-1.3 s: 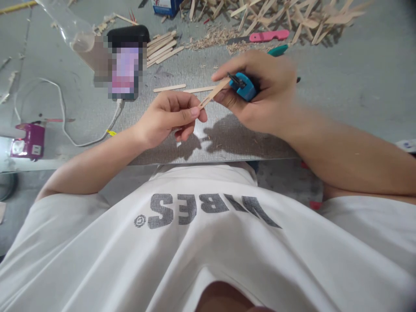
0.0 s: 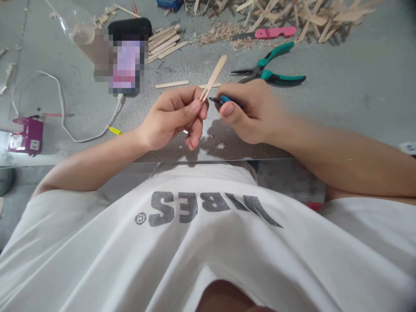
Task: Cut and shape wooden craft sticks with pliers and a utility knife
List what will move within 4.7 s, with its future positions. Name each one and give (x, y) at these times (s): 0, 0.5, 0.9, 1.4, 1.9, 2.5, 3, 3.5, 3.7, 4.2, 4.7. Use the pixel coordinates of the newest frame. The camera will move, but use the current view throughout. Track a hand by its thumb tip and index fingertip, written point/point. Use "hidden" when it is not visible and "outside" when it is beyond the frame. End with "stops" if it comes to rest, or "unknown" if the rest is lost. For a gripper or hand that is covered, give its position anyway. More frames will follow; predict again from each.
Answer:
notched wooden craft stick: (213, 79) (212, 79) (210, 81) (211, 79) (210, 81) (210, 80) (207, 93) (207, 96) (208, 96) (209, 87) (208, 87)
blue-handled cutting pliers: (225, 101) (224, 101) (224, 103) (225, 100) (224, 102) (224, 102) (222, 111) (221, 113) (220, 114) (227, 112) (226, 111)
left hand: (210, 93)/(200, 119) (210, 92)/(199, 120) (212, 96)/(197, 121) (212, 91)/(196, 119) (212, 95)/(199, 120) (217, 95)/(196, 120) (216, 107)/(198, 129) (221, 110)/(199, 130) (222, 113)/(199, 131) (222, 105)/(197, 128) (222, 106)/(201, 127)
right hand: (214, 115)/(230, 115) (215, 110)/(230, 115) (213, 116)/(226, 116) (213, 123)/(230, 116) (213, 115)/(230, 116) (215, 116)/(229, 115) (212, 123)/(223, 126) (205, 127)/(217, 128) (207, 123)/(213, 130) (215, 127)/(219, 120) (206, 128)/(217, 118)

